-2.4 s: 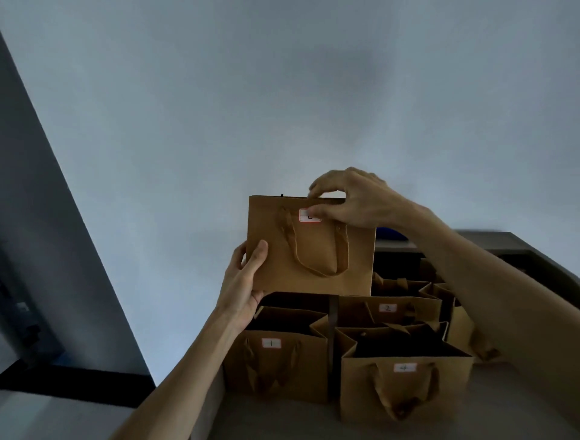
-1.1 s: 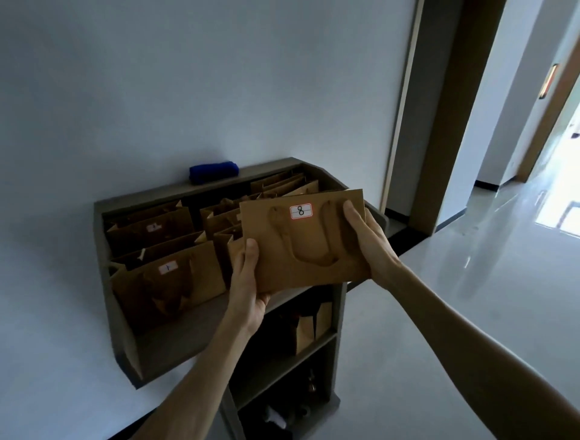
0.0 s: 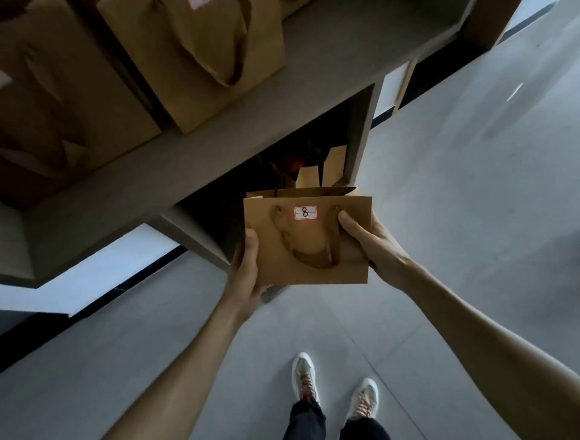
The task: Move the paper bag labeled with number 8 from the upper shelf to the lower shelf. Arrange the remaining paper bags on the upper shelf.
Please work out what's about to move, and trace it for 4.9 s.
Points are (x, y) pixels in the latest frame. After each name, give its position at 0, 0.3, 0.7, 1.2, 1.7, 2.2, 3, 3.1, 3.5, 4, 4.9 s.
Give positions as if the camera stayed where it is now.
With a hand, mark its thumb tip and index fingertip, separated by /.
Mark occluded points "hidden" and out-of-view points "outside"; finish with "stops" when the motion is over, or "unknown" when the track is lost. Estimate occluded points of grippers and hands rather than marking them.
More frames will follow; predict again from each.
brown paper bag labeled 8: (308, 239) (294, 247) (283, 215) (279, 217) (271, 209) (260, 184) (276, 199) stops
left hand: (259, 231)/(263, 227) (249, 233)/(260, 235) (246, 205)/(253, 198) (250, 212)/(243, 207) (243, 203)/(242, 208) (233, 180)/(232, 178) (264, 199)/(271, 203) (267, 187)/(274, 190) (157, 12)/(181, 23) outside outside
right hand: (338, 213)/(337, 204) (316, 238)/(322, 220) (300, 217)/(310, 194) (295, 241)/(310, 209) (316, 246)/(299, 224) (296, 225)/(278, 204) (339, 185)/(337, 175) (357, 155)/(357, 141) outside outside outside

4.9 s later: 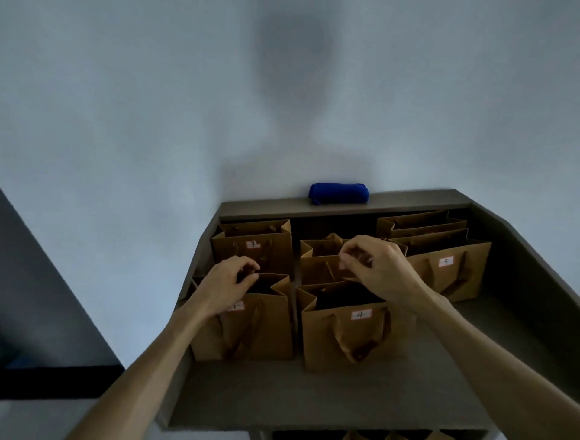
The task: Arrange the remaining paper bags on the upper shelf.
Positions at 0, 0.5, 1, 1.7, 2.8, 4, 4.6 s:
brown paper bag labeled 1: (246, 327) (245, 312) (256, 309) stops
brown paper bag labeled 2: (324, 263) (324, 263) (340, 262) (299, 260) (237, 263) stops
brown paper bag labeled 5: (449, 270) (449, 270) (449, 270) (449, 270) (449, 270) (434, 269) (376, 260)
left hand: (256, 276)/(261, 268) (255, 266)/(262, 265) (285, 258)/(290, 255) (271, 251)/(277, 243) (314, 275)/(322, 269) (334, 275)/(338, 277) (330, 251)/(336, 245)
right hand: (343, 260)/(339, 254) (364, 232)/(360, 230) (360, 252)/(353, 253) (309, 243)/(300, 241) (353, 269)/(349, 267) (456, 251)/(446, 252) (391, 240)/(382, 239)

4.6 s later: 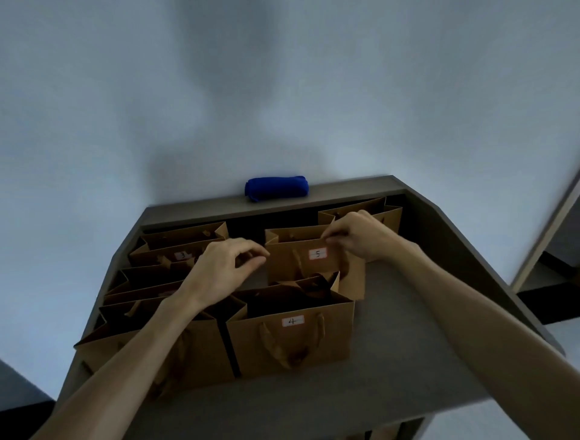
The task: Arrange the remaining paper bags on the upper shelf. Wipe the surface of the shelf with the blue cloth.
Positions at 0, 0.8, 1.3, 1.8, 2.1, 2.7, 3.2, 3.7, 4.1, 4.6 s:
brown paper bag labeled 5: (314, 261) (290, 274) stops
brown paper bag labeled 7: (376, 216) (354, 237) (364, 231) (319, 233) (268, 238) (252, 241) stops
blue cloth: (276, 188) (276, 188) (276, 188) (276, 188) (276, 188) (276, 188) (266, 186) (302, 186) (364, 275) (377, 311)
left hand: (262, 260)/(268, 251) (255, 258)/(258, 253) (276, 254)/(281, 243) (268, 246)/(273, 233) (245, 240)/(248, 227) (287, 241)/(284, 226) (290, 246)/(287, 234) (290, 248)/(288, 235) (323, 233)/(318, 216) (322, 240)/(319, 229)
right hand: (328, 238)/(320, 237) (353, 213)/(344, 211) (376, 204)/(368, 206) (325, 213)/(317, 212) (284, 234)/(273, 230) (304, 204)/(297, 203) (270, 194)/(266, 174) (311, 190)/(306, 173) (370, 285)/(365, 256) (357, 318)/(351, 292)

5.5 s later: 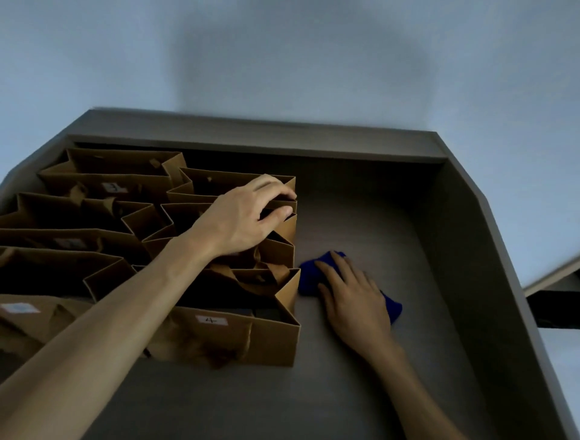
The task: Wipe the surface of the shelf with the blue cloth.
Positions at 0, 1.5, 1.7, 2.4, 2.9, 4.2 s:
blue cloth: (343, 286) (372, 230) (392, 290) (365, 310) (375, 239) (405, 380)
right hand: (321, 285)/(321, 261) (368, 230)/(372, 215) (385, 297)/(390, 274) (344, 313)/(344, 287) (363, 234)/(368, 220) (405, 398)/(392, 360)

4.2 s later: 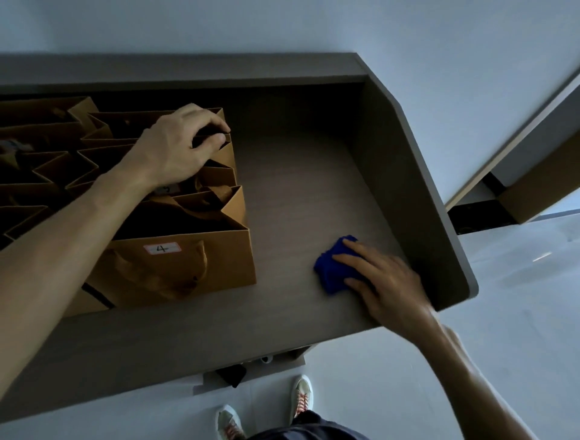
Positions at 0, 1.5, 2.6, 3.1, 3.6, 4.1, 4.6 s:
brown paper bag labeled 5: (186, 183) (159, 181) (316, 129) (329, 129) (322, 140) stops
brown paper bag labeled 7: (131, 130) (178, 132) (324, 98) (334, 100) (314, 101) stops
brown paper bag labeled 4: (172, 256) (171, 259) (325, 195) (338, 196) stops
blue cloth: (352, 269) (332, 291) (332, 291) (332, 291) (332, 291) (272, 286) (187, 296)
left hand: (222, 134)/(227, 123) (154, 149)/(167, 142) (306, 107)/(312, 106) (318, 105)/(323, 97) (219, 95)/(225, 90) (88, 124)/(91, 117) (91, 126)/(97, 123)
right hand: (352, 280)/(340, 256) (194, 184)/(187, 158) (346, 129)/(341, 128) (355, 134)/(352, 124) (332, 196)/(326, 187) (262, 301)/(241, 278) (167, 320)/(152, 296)

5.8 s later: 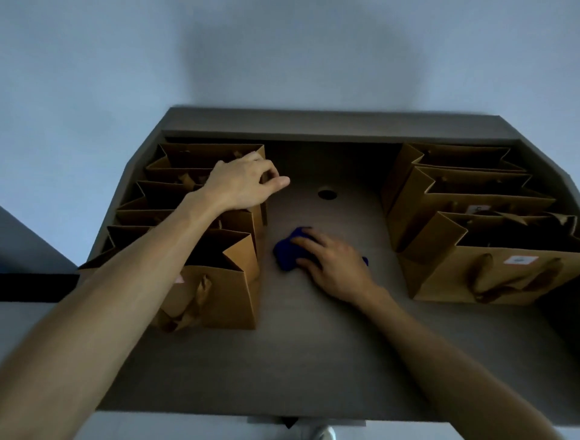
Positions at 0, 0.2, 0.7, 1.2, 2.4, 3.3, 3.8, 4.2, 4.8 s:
blue cloth: (310, 251) (316, 214) (342, 266) (350, 226) (312, 290) (334, 332) (310, 359) (320, 366) (331, 359)
left hand: (288, 178)/(277, 172) (286, 159)/(274, 162) (286, 163)/(277, 167) (285, 161)/(279, 169) (281, 156)/(274, 158) (280, 156)/(273, 158) (280, 158)/(274, 158) (265, 150)/(266, 149) (197, 156)/(202, 153)
right hand: (300, 259)/(294, 237) (308, 219)/(307, 200) (335, 273)/(334, 248) (343, 234)/(348, 212) (305, 307)/(294, 282) (332, 347)/(313, 326) (306, 372)/(285, 357) (297, 334)/(287, 322) (221, 225)/(220, 200)

